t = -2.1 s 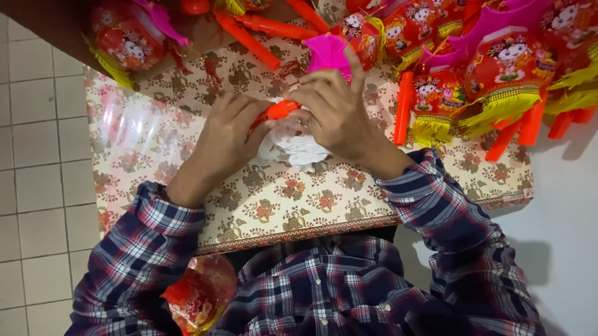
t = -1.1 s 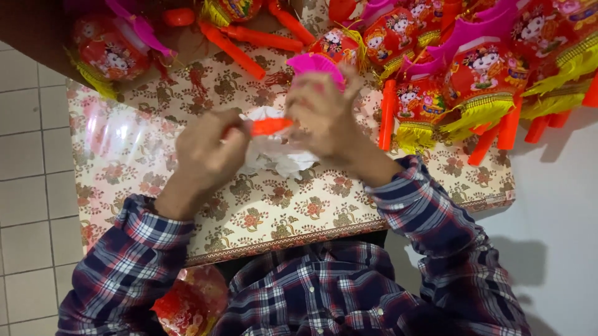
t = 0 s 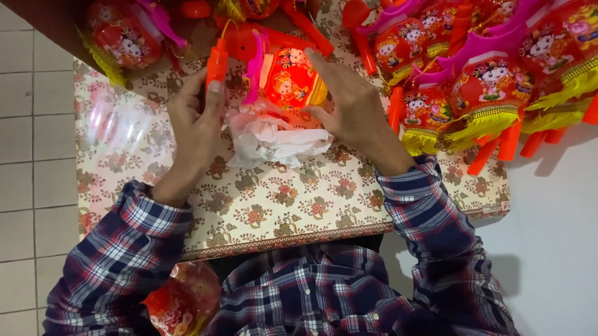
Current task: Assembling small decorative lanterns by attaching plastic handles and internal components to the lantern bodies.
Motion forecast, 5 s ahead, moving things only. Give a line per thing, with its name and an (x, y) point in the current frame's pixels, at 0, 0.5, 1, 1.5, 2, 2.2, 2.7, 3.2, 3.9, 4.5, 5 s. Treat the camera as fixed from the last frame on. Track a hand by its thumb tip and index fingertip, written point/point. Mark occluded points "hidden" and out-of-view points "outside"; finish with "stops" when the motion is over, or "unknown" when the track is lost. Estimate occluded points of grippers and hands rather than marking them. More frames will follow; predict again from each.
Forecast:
small red lantern with pink roof and yellow fringe: (289, 79) (290, 78) (308, 61) stops
orange plastic handle tube: (215, 82) (222, 93) (256, 127) (259, 131) (258, 126) (258, 121) (258, 121) (258, 126) stops
left hand: (217, 82)/(225, 67) (233, 92)/(231, 70) (273, 132)/(267, 114) (278, 137)/(272, 120) (278, 135)/(259, 116) (268, 122)/(257, 115) (272, 128)/(261, 109) (267, 125)/(261, 114) (274, 136)/(258, 119) (275, 146)/(257, 115) (271, 133)/(263, 116)
right hand: (304, 111)/(312, 52) (308, 110)/(310, 52) (322, 96)/(318, 82) (286, 139)/(295, 116) (289, 139)/(303, 115) (292, 132)/(308, 110) (293, 129)/(305, 109) (289, 132)/(303, 112) (286, 133)/(297, 111) (287, 136)/(296, 113) (288, 132)/(295, 110)

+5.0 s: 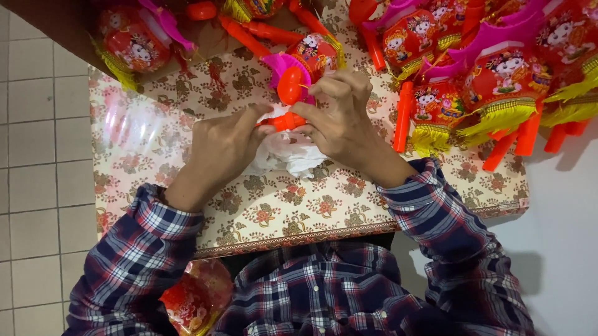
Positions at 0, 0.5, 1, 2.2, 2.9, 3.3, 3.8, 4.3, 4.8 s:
orange plastic handle tube: (262, 126) (260, 124) (262, 130) (259, 120) (243, 121) (255, 113) (245, 110) (252, 115) (260, 125)
small blue battery: hidden hidden hidden hidden hidden (306, 111) (362, 112) (346, 123) (344, 122)
left hand: (275, 131)/(267, 115) (270, 125)/(261, 122) (272, 133)/(276, 124) (268, 121)/(275, 106) (304, 127)/(297, 114) (261, 102)/(260, 106) (254, 120)/(246, 101) (255, 127)/(259, 105) (266, 132)/(267, 118)
right hand: (292, 130)/(299, 108) (295, 127)/(296, 108) (284, 147)/(287, 114) (315, 123)/(306, 109) (297, 127)/(277, 124) (315, 102)/(305, 96) (346, 124)/(350, 116) (343, 142)/(340, 122) (282, 154)/(280, 138)

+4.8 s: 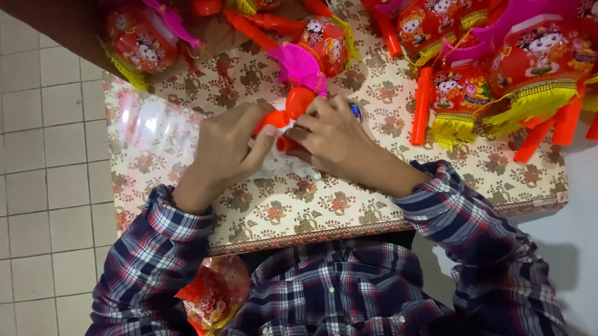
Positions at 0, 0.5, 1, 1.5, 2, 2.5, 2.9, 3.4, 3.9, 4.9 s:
orange plastic handle tube: (266, 122) (264, 114) (272, 129) (269, 125) (271, 142) (272, 124) (275, 130) (271, 120) (270, 119) (278, 126)
left hand: (272, 129)/(274, 114) (271, 120)/(275, 99) (280, 129)/(290, 117) (285, 131)/(278, 110) (282, 129)/(280, 161) (281, 131)/(282, 108) (281, 140)/(274, 120) (279, 125)/(275, 109) (278, 122)/(270, 109) (286, 129)/(282, 119)
right hand: (291, 150)/(289, 134) (313, 114)/(306, 84) (307, 122)/(304, 119) (308, 113)/(306, 109) (300, 120)/(302, 123) (308, 119)/(311, 110) (309, 122)/(311, 105) (306, 117)/(312, 100) (310, 115)/(318, 101) (309, 113)/(318, 118)

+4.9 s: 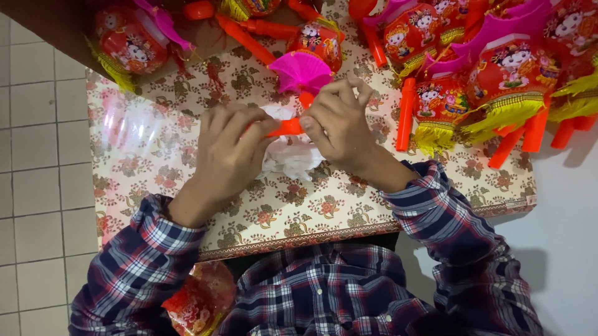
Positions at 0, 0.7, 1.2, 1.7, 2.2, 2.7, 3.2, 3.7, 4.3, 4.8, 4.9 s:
small red lantern with pink roof and yellow fringe: (313, 48) (310, 57) (275, 95) (241, 67) (290, 111) (284, 129) (291, 120) (283, 124) (285, 121) (292, 112) (298, 123)
orange plastic handle tube: (271, 130) (236, 96) (219, 89) (169, 93) (256, 162) (255, 172) (229, 141) (224, 125) (232, 120) (211, 110) (208, 116)
crumpled white tissue: (292, 154) (292, 154) (292, 154) (252, 166) (318, 100) (296, 111) (321, 85) (294, 109) (315, 100) (343, 70) (336, 71)
left hand: (280, 132)/(275, 123) (233, 104)/(244, 81) (279, 125)/(228, 85) (211, 95)/(175, 65) (292, 181)/(266, 130) (293, 186)/(260, 146) (281, 160)/(244, 120) (272, 147)/(246, 119) (247, 135)/(254, 126) (233, 139)/(249, 94) (238, 151)/(242, 99)
right hand: (302, 118)/(309, 123) (339, 77)/(333, 32) (294, 116)/(289, 76) (277, 183)/(248, 169) (320, 128)/(331, 104) (307, 133)/(298, 107) (327, 105)/(322, 92) (299, 129)/(306, 91) (312, 138)/(333, 85) (319, 120)/(365, 76) (341, 112)/(348, 96)

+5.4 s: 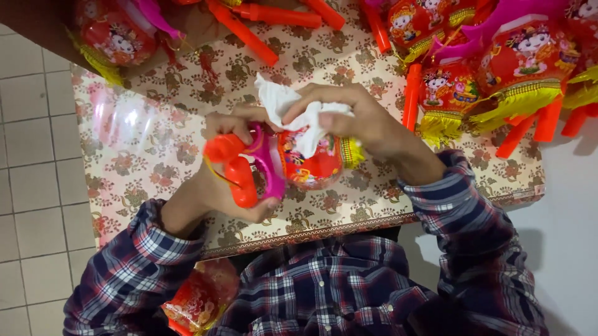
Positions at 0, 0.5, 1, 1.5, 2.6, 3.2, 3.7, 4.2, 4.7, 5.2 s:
small red lantern with pink roof and yellow fringe: (307, 157) (279, 116) (194, 62) (258, 102) (408, 2) outside outside hidden hidden hidden
orange plastic handle tube: (224, 152) (215, 152) (88, 99) (129, 90) (344, 37) outside outside hidden hidden hidden
crumpled white tissue: (299, 112) (292, 135) (248, 122) (285, 130) stops
orange plastic handle tube: (327, 14) (327, 14) (327, 14) (327, 14) (327, 14) (327, 14) (327, 14) (327, 14) (327, 14) (352, 29)
left hand: (276, 197)/(246, 139) (275, 172)/(228, 127) (169, 102)/(118, 70) (179, 109)/(146, 56) (401, 37)/outside outside outside outside (275, 1)/outside (243, 18)/outside
right hand: (319, 117)/(289, 120) (298, 154)/(292, 133) (253, 133)/(245, 90) (271, 143)/(276, 79) (404, 68)/(462, 13) (390, 46)/(388, 61) (381, 29)/(373, 25) (352, 49)/(356, 65) (350, 67)/(349, 64) (341, 59)/(342, 52)

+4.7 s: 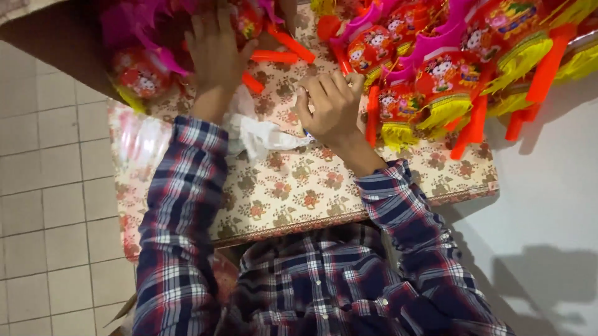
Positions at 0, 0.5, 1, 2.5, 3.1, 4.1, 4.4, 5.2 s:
small red lantern with pink roof and yellow fringe: (238, 21) (215, 42) (172, 93) stops
orange plastic handle tube: (295, 48) (299, 59) (306, 98) (289, 129) (289, 128) (287, 129) (289, 129) (301, 104)
left hand: (254, 39)/(220, 0) (220, 58)/(196, 18) (149, 115)/(147, 73) (266, 134)/(262, 123) (262, 133)/(260, 119) (258, 132)/(258, 120) (255, 132)/(254, 126) (263, 126)/(257, 115)
right hand: (305, 87)/(305, 84) (300, 81)/(302, 75) (283, 103)/(285, 89) (276, 136)/(276, 117) (271, 138)/(273, 121) (270, 130)/(268, 116) (275, 134)/(273, 121) (297, 113)/(290, 87)

